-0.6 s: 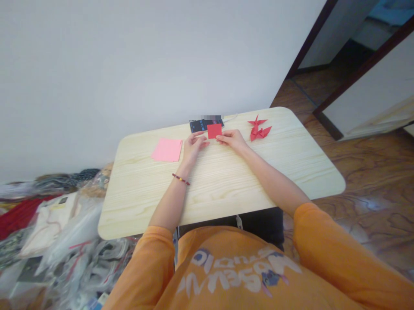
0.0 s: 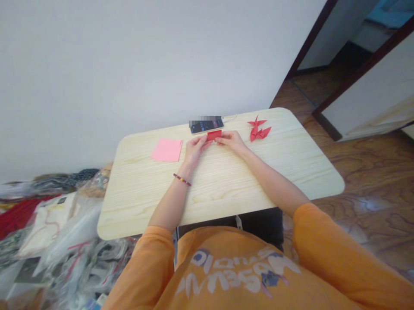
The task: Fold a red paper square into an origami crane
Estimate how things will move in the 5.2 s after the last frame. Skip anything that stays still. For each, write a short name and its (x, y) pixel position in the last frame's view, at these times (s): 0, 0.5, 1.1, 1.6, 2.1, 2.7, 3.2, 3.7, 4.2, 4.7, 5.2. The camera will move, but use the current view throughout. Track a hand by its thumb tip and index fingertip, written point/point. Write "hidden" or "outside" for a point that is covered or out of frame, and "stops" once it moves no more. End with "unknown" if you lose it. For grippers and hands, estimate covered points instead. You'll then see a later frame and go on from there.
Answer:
left hand: (208, 135)/(209, 137) (209, 139)/(204, 136) (209, 135)/(203, 136) (207, 135)/(206, 133) (219, 144)/(209, 133) (219, 145)/(211, 133) (219, 145)/(210, 132) (219, 145)/(210, 132) (219, 144)/(210, 132) (217, 144)/(210, 131) (215, 143)/(207, 128)

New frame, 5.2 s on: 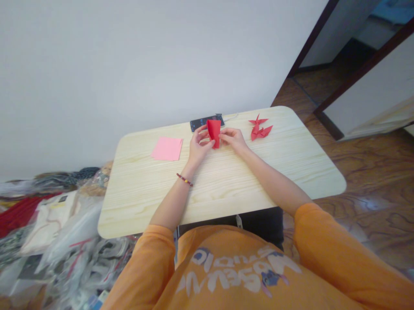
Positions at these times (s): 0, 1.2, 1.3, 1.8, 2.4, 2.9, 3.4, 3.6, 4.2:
left hand: (216, 142)/(207, 126) (207, 139)/(207, 135) (207, 138)/(208, 134) (217, 142)/(207, 131) (207, 135)/(198, 131) (198, 132)/(194, 129) (202, 130)/(202, 130) (199, 129)/(204, 131) (211, 141)/(210, 135)
right hand: (217, 135)/(219, 135) (217, 136)/(219, 136) (218, 133)/(222, 133) (217, 134)/(222, 127) (216, 132)/(223, 128) (220, 132)/(222, 126) (219, 130)/(223, 127) (219, 131)/(222, 128) (218, 134)/(216, 131)

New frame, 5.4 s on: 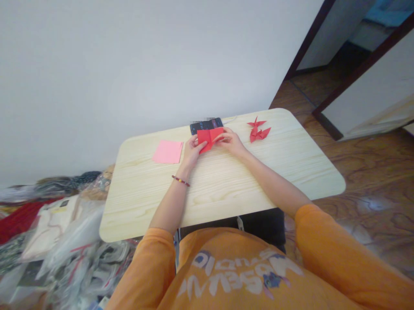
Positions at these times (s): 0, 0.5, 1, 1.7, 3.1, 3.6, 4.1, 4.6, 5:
right hand: (215, 143)/(213, 141) (215, 147)/(213, 147) (214, 147)/(215, 144) (216, 140)/(223, 137) (216, 140)/(217, 134) (214, 143)/(214, 136) stops

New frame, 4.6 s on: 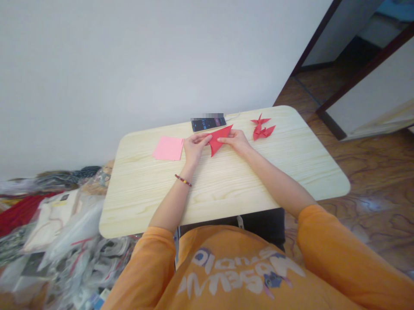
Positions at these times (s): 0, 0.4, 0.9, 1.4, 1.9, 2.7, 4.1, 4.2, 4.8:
left hand: (212, 136)/(209, 135) (212, 136)/(209, 135) (212, 136)/(209, 135) (212, 136)/(209, 136) (211, 135)/(206, 130) (208, 134)/(201, 130) (208, 137)/(202, 131) (208, 137)/(202, 131) (214, 138)/(208, 132)
right hand: (217, 140)/(217, 134) (216, 141)/(217, 134) (217, 141)/(217, 134) (217, 141)/(217, 134) (217, 141)/(216, 134) (218, 136)/(218, 132) (231, 123)/(230, 126) (228, 122)/(227, 129) (227, 126)/(228, 133)

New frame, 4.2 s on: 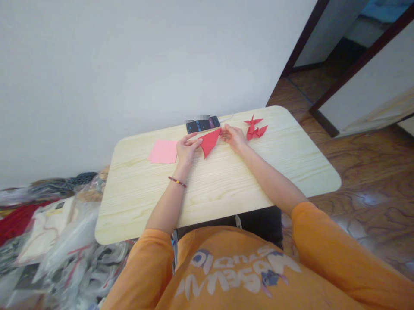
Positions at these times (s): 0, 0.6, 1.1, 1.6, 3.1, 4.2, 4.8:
red origami paper square: (208, 141) (214, 142) (212, 142) (211, 140) (207, 134) (201, 130) (196, 130)
left hand: (203, 139)/(197, 134) (209, 139)/(203, 134) (207, 139)/(201, 134) (205, 138)/(199, 134) (199, 134)/(193, 133) (192, 134)/(186, 133) (187, 134)/(182, 133)
right hand: (222, 124)/(221, 130) (221, 127)/(223, 134) (220, 126)/(223, 131) (215, 127)/(219, 138) (207, 135)/(214, 147) (203, 139)/(210, 149) (203, 140)/(212, 148)

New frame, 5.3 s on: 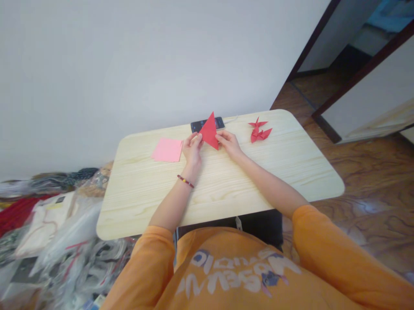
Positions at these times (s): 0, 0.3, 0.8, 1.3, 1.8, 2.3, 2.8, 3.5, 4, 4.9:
red origami paper square: (210, 132) (211, 138) (204, 143) (199, 140) (209, 144) (210, 149) (213, 143) (215, 133) (209, 137) (202, 142)
left hand: (201, 134)/(196, 133) (212, 139)/(208, 136) (206, 136)/(200, 134) (198, 134)/(194, 133) (207, 139)/(204, 138) (209, 145)/(209, 145) (200, 143)/(200, 144) (200, 137)/(199, 136) (203, 132)/(204, 128) (199, 134)/(199, 132)
right hand: (214, 134)/(215, 137) (217, 135)/(219, 138) (215, 141)/(216, 144) (217, 134)/(217, 135) (217, 134)/(219, 135) (214, 139)/(217, 140) (219, 133)/(222, 134) (225, 127)/(228, 129) (216, 137)/(219, 135) (215, 140)/(213, 134)

